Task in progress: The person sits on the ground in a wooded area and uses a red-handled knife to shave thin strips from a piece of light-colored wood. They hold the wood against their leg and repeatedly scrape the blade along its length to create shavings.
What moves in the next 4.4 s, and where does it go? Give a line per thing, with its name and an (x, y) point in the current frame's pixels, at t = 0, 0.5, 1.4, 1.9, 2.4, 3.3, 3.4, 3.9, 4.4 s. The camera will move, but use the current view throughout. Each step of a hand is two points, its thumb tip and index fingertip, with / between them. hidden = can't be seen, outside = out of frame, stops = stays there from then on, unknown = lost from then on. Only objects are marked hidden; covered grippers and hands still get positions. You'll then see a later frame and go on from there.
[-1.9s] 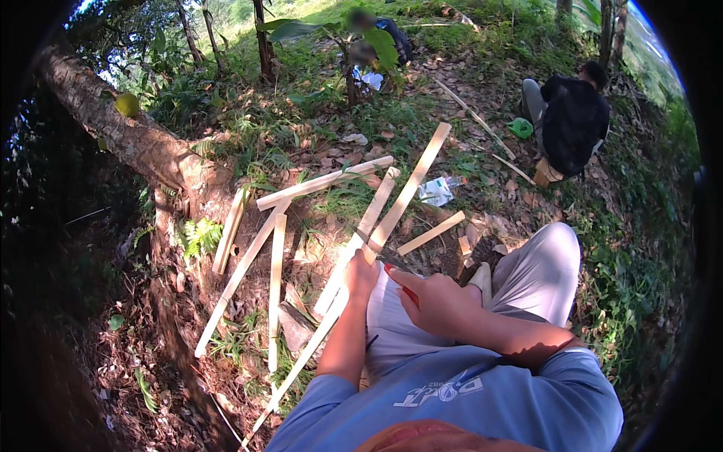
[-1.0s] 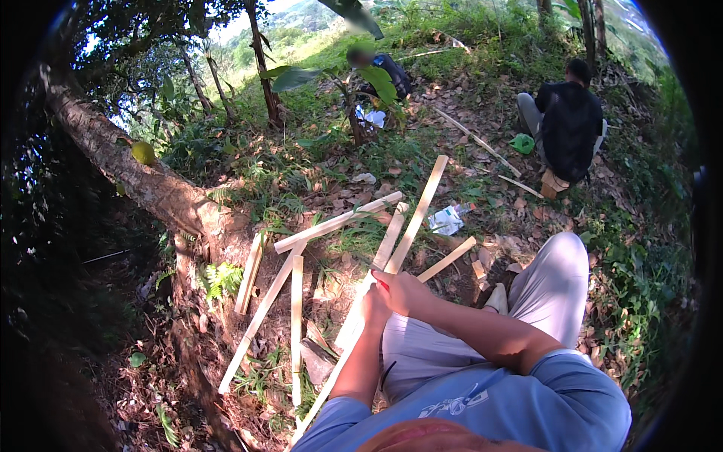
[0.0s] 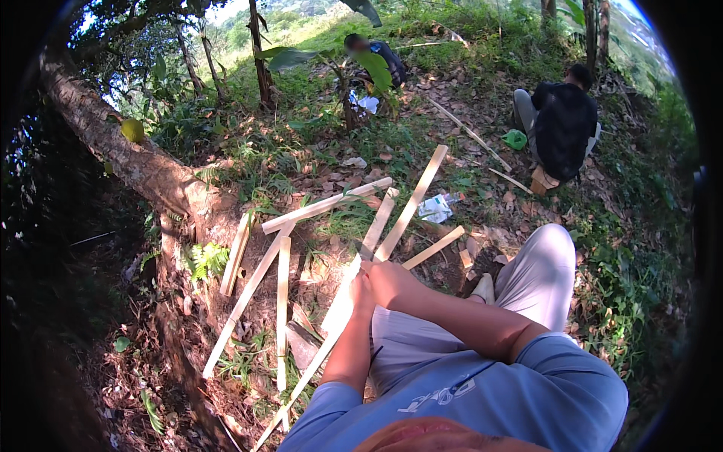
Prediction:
red-handled knife: (367, 259) (366, 269) (375, 268) (383, 272) (382, 257) (375, 250) (374, 259) (376, 256) (378, 252)
left hand: (378, 283)/(376, 281) (361, 278)/(361, 280) (382, 275)/(376, 272) (382, 273)/(373, 274) (387, 272)/(379, 270) (389, 268)/(384, 269) (385, 273)/(379, 275) (385, 272)/(379, 269) (386, 266)/(381, 269)
right hand: (366, 286)/(369, 280) (357, 292)/(358, 284) (377, 284)/(375, 271) (389, 292)/(385, 276) (385, 273)/(385, 263) (379, 265)/(379, 255) (375, 274)/(374, 260) (386, 277)/(381, 262) (382, 263)/(380, 255)

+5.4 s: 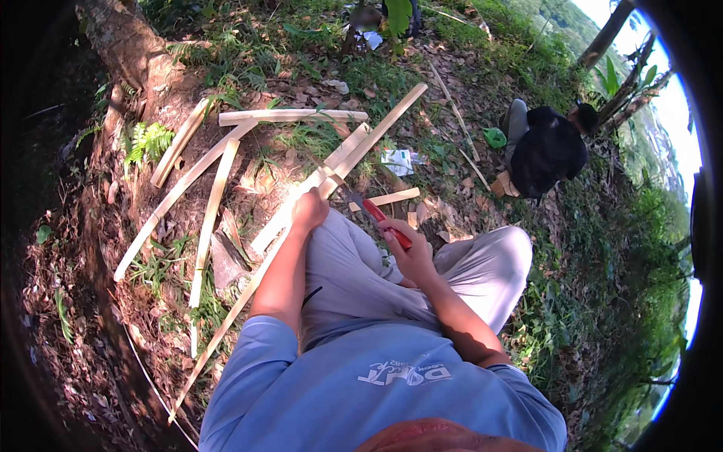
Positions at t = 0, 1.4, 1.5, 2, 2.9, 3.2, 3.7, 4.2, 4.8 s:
red-handled knife: (363, 203) (350, 208) (342, 190) (338, 176) (337, 180) (340, 191) (352, 181) (342, 181) (366, 193)
left hand: (322, 202)/(317, 199) (331, 208)/(325, 197) (333, 206)/(327, 195) (335, 200)/(330, 191) (336, 202)/(333, 197) (332, 209)/(329, 202) (338, 198)/(335, 189) (334, 201)/(332, 191) (328, 201)/(325, 196)
right hand: (387, 235)/(384, 224) (369, 239)/(363, 227) (360, 218)/(359, 210) (357, 202)/(355, 194) (350, 200)/(349, 193) (357, 220)/(355, 209) (365, 205)/(365, 197) (352, 198)/(352, 190) (387, 217)/(383, 209)

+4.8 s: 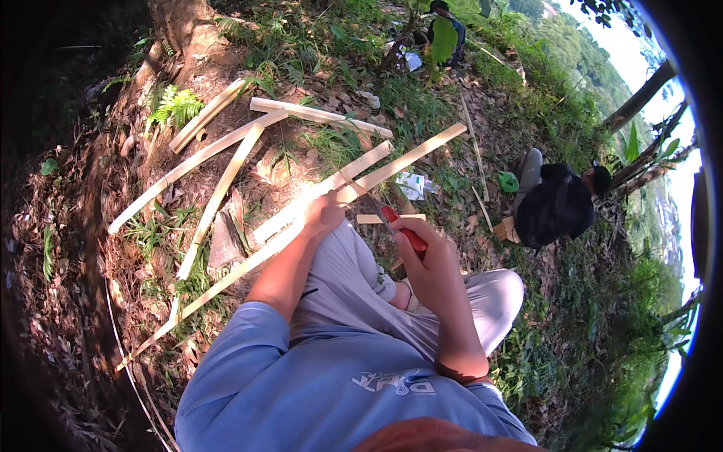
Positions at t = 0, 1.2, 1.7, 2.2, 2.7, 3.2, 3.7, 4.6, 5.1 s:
red-handled knife: (383, 209) (365, 197) (369, 189) (363, 189) (362, 188) (359, 186) (361, 188) (355, 176) (353, 177)
right hand: (398, 237)/(396, 228) (379, 222)/(376, 216) (379, 216)/(376, 209) (375, 218)/(374, 210) (377, 215)/(374, 207) (371, 211)/(369, 203) (372, 211)/(371, 204) (370, 200)/(366, 192) (367, 203)/(365, 192)

